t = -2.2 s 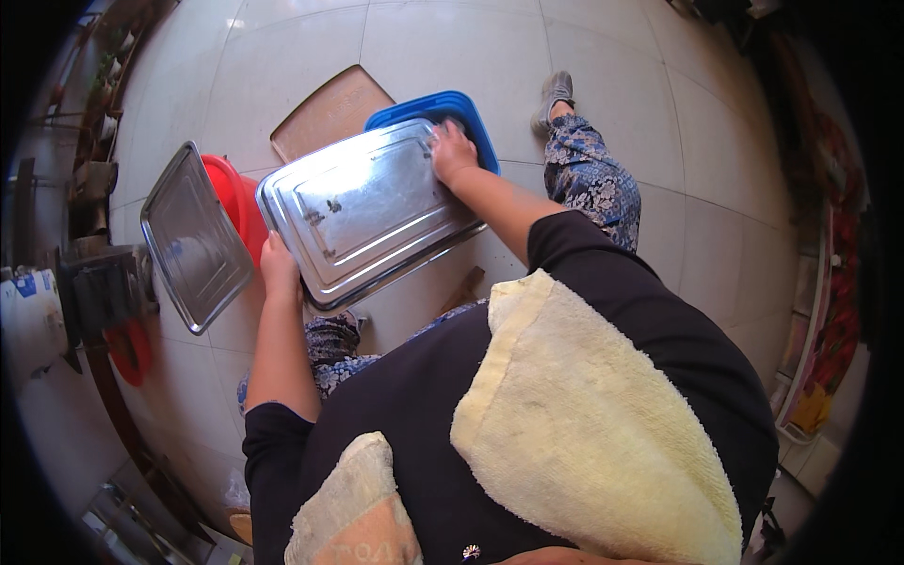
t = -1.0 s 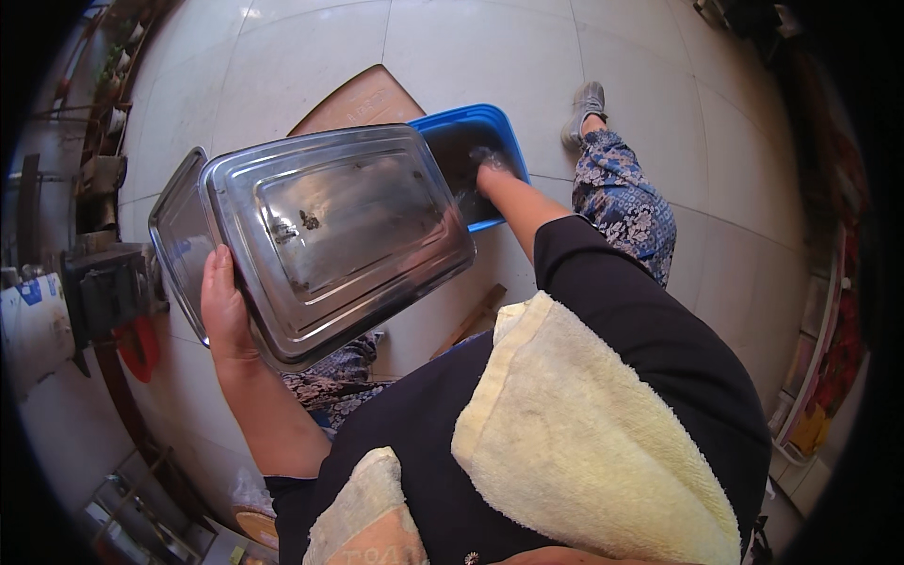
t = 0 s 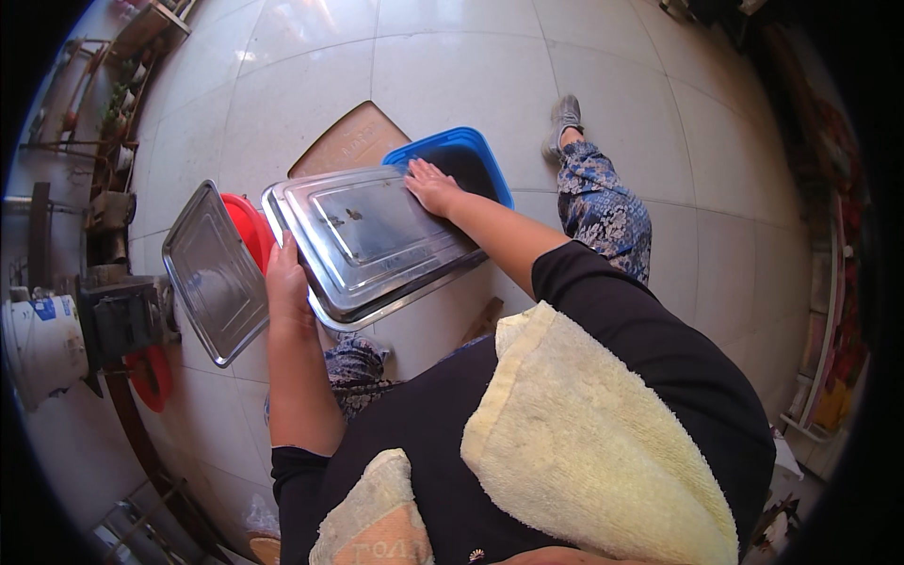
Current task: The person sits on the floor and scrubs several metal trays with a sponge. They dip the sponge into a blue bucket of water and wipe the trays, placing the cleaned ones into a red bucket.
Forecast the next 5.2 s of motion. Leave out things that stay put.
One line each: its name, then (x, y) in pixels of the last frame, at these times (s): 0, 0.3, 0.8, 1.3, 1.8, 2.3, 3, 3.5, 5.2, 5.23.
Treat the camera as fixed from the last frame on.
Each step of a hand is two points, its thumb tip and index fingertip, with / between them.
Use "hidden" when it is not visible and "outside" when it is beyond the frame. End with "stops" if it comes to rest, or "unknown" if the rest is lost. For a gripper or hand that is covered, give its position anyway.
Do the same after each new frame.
silver steel tray: (379, 237) (369, 241) (193, 262) (217, 229) (211, 273) (227, 257) stops
copper-colored baking tray: (353, 145) (353, 145) (353, 145) (353, 145) (353, 145) (346, 164) (344, 128) (300, 189) (367, 236) (365, 237)
gray scrubbing cloth: hidden hidden (495, 178) (498, 192) (500, 199) (466, 214) (475, 225) (485, 201) (441, 184) (411, 214)
left hand: (287, 230)/(305, 225) (276, 236)/(297, 225) (238, 297)/(226, 288) (269, 288)/(267, 288) (254, 255)/(252, 250) (330, 223)/(313, 216) (316, 177)/(313, 170) (286, 295)/(262, 251) (351, 301)/(347, 279) (355, 300)/(349, 275)
right hand: (403, 182)/(407, 163) (476, 183)/(475, 184) (495, 174)/(485, 164) (499, 187)/(488, 179) (496, 196)/(485, 188) (478, 218)/(468, 208) (481, 226)/(470, 217) (485, 192)/(479, 188) (443, 205)/(431, 185) (426, 220)/(414, 200)

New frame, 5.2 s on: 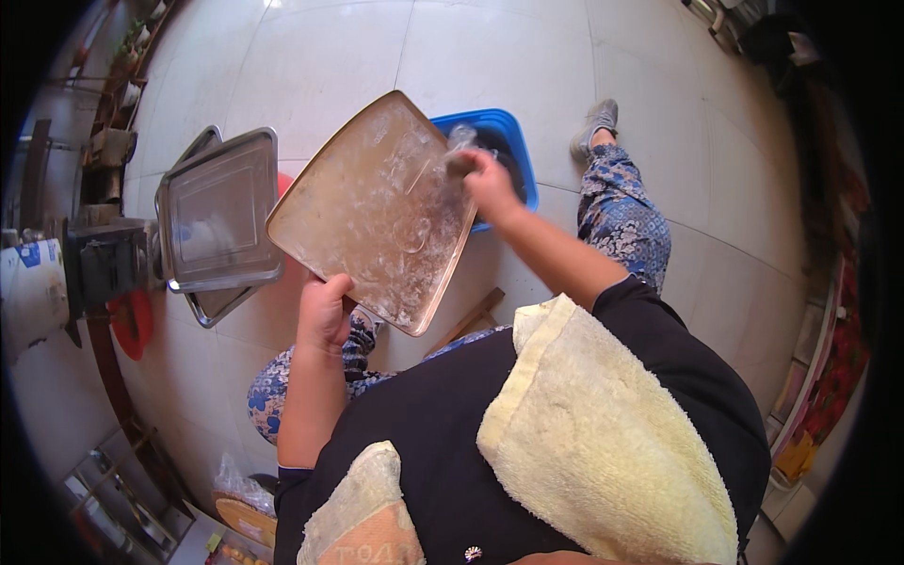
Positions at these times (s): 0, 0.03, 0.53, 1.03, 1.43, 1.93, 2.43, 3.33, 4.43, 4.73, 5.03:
copper-colored baking tray: (376, 209) (373, 210) (382, 223) (387, 221) (381, 217) (381, 220) (379, 217) (373, 220) (438, 244) (440, 266) (432, 257)
gray scrubbing cloth: (459, 162) (424, 191) (422, 138) (431, 150) (415, 188) (428, 206) (411, 287) (463, 183) (355, 254) (460, 193) (405, 234)
left hand: (351, 278)/(348, 252) (355, 278)/(350, 248) (372, 286)/(368, 246) (369, 287)/(374, 259) (364, 287)/(371, 263) (325, 256)/(358, 245) (321, 256)/(347, 246) (317, 255)/(339, 250) (382, 278)/(388, 251) (390, 289)/(392, 246) (381, 290)/(376, 242)
right hand: (458, 185)/(448, 162) (439, 199)/(429, 176) (419, 157)/(407, 139) (421, 168)/(408, 162) (430, 193)/(416, 183) (435, 209)/(429, 206) (419, 283)/(414, 277) (472, 173)/(470, 173) (380, 271)/(364, 259) (451, 191)/(442, 186) (425, 239)/(401, 220)

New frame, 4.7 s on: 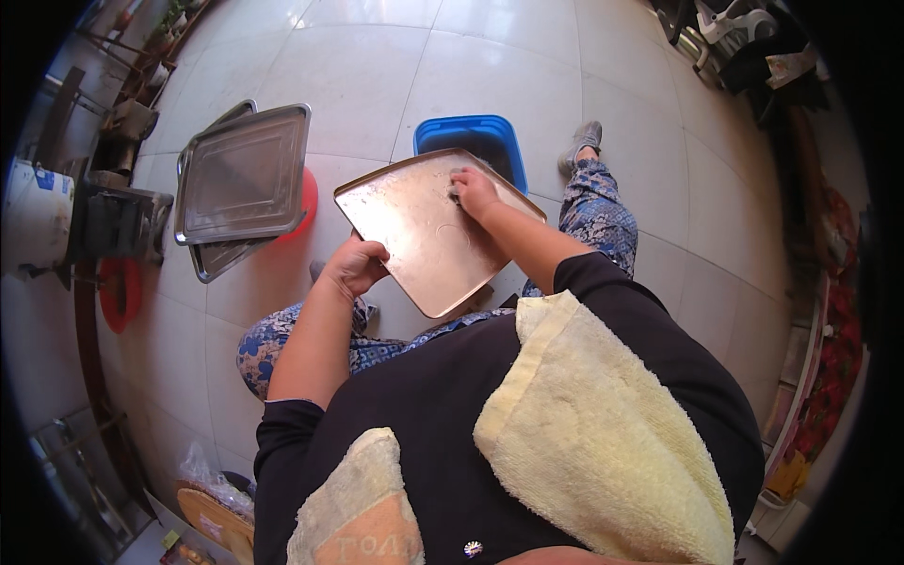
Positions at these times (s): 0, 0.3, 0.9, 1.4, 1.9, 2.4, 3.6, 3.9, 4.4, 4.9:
copper-colored baking tray: (436, 227) (430, 220) (422, 227) (436, 223) (411, 232) stops
gray scrubbing cloth: (456, 188) (406, 212) (465, 184) (341, 192) (421, 164) (349, 190) (447, 166) (374, 217) (419, 202) (457, 184)
left hand: (389, 252)/(394, 218) (380, 253)/(380, 214) (344, 211)/(363, 208) (344, 210)/(357, 212) (338, 226)/(338, 234) (326, 235)/(326, 241) (327, 229)/(326, 238) stops
right hand: (449, 185)/(441, 181) (422, 219)/(404, 199) (458, 181)/(453, 184) (347, 215)/(334, 201) (425, 176)/(410, 165) (356, 202)/(348, 187) (436, 167)/(439, 173) (396, 224)/(382, 212) (424, 212)/(414, 201) (454, 188)/(453, 185)

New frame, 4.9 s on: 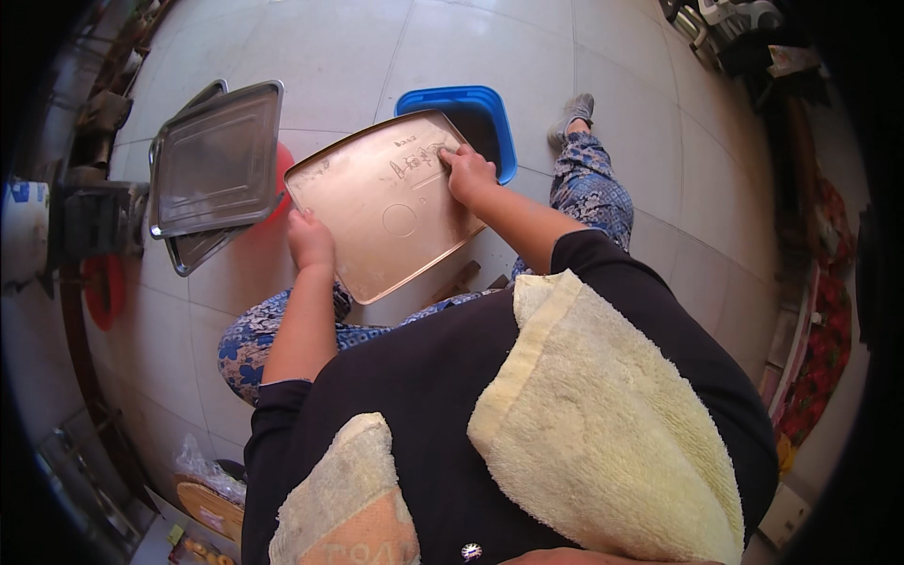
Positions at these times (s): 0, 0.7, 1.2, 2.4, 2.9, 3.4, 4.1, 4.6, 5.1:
gray scrubbing cloth: (445, 158) (338, 167) (364, 155) (382, 157) (355, 166) (321, 190) (362, 156) (486, 127) hidden
right hand: (442, 162)/(441, 158) (350, 183)/(336, 173) (365, 168)/(349, 158) (385, 170)/(371, 156) (356, 176)/(344, 164) (339, 190)/(328, 181) (362, 171)/(352, 164) (478, 133)/(468, 123) (472, 163)/(473, 158)

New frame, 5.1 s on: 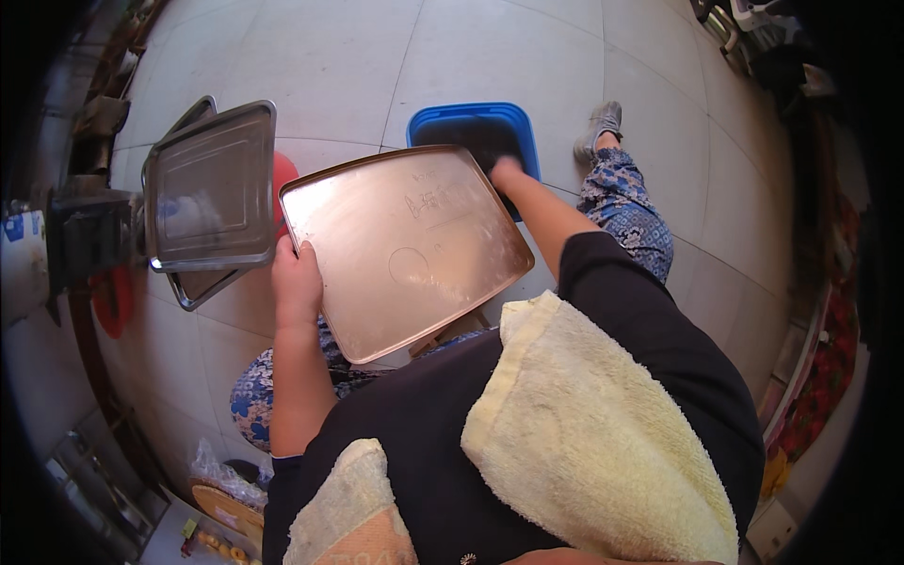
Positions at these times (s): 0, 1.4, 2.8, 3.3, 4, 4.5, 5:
copper-colored baking tray: (405, 249) (421, 240) (418, 238) (422, 225) (419, 216) (407, 220) (412, 221)
gray scrubbing cloth: hidden (274, 275) (288, 306) (331, 341) (347, 381) (301, 330) (395, 348)
left hand: (305, 241)/(303, 236) (322, 236)/(324, 240) (324, 231)/(324, 240) (314, 216)/(331, 217) (311, 219)/(324, 226) (309, 229)/(316, 240) (308, 223)/(316, 233)
right hand: (493, 174)/(494, 167) (329, 223)/(318, 208) (380, 179)/(376, 169) (371, 290)/(350, 288) (394, 296)/(378, 296) (362, 182)/(367, 175) (429, 201)/(420, 185)

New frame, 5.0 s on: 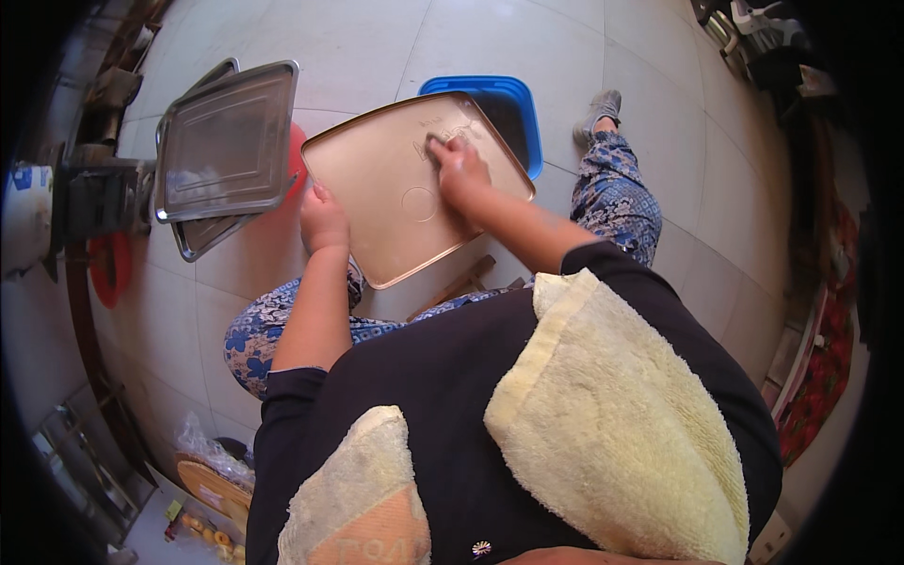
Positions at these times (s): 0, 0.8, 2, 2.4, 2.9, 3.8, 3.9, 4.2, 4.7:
copper-colored baking tray: (415, 185) (415, 185) (437, 172) (462, 153) (480, 132) (466, 157) (466, 160) (460, 150) (463, 144)
gray scrubbing cloth: (434, 147) (401, 207) (644, 349) (644, 349) (644, 349) (420, 154) (448, 129) (420, 148) (407, 208)
left hand: (317, 181)/(323, 194) (326, 181)/(328, 193) (430, 207)/(400, 183) (301, 137)/(310, 146) (364, 118)/(381, 136) (362, 146)/(372, 163) (361, 146)/(371, 163) (359, 144)/(370, 161) (352, 137)/(373, 145)
right hand: (433, 167)/(424, 152) (405, 187)/(413, 180) (497, 170)/(492, 165) (531, 89)/(526, 69) (476, 44)/(464, 27) (410, 153)/(401, 142) (425, 128)/(419, 121) (407, 122)/(411, 114) (387, 161)/(380, 148)

